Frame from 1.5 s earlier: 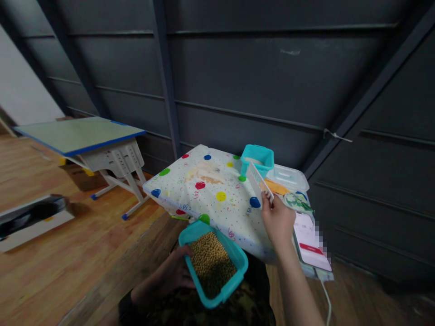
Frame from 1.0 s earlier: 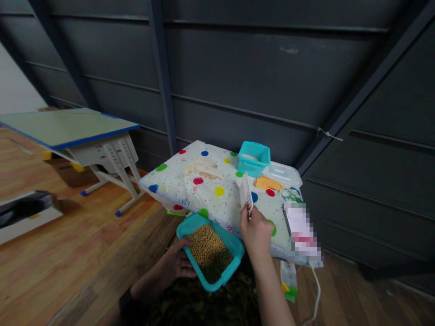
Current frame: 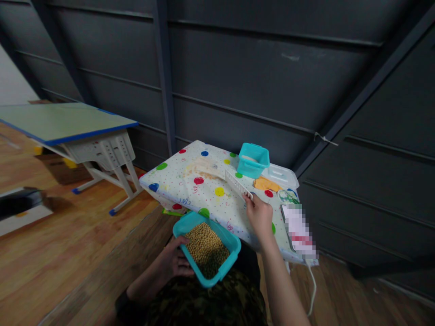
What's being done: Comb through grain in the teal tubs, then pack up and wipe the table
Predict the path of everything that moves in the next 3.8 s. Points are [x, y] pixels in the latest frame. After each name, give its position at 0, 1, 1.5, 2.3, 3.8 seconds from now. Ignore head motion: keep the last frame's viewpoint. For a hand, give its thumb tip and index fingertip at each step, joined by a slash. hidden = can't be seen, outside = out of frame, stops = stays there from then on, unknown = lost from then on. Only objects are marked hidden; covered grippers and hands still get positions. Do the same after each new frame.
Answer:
teal tub of soybeans: [206, 248] [197, 240] [196, 237] stops
white slotted plastic comb: [236, 185] [218, 191] [207, 196] [209, 197] [216, 171]
left hand: [188, 240]/[190, 242] [183, 239]/[178, 237] [182, 236]/[179, 235] [181, 235]/[176, 235] [177, 235]/[174, 233]
right hand: [247, 197]/[244, 198] [232, 194]/[228, 197] [219, 202]/[222, 215] [223, 203]/[225, 214] [227, 172]/[230, 180]

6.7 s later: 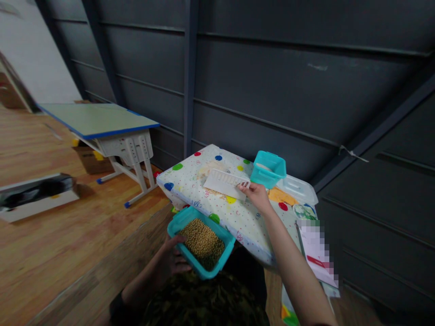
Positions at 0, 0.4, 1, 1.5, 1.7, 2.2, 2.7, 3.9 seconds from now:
white slotted plastic comb: [224, 183] [228, 185] [229, 187] [230, 187] [229, 187] [228, 186] [227, 189] [227, 192]
right hand: [237, 185]/[238, 190] [241, 186]/[244, 194] stops

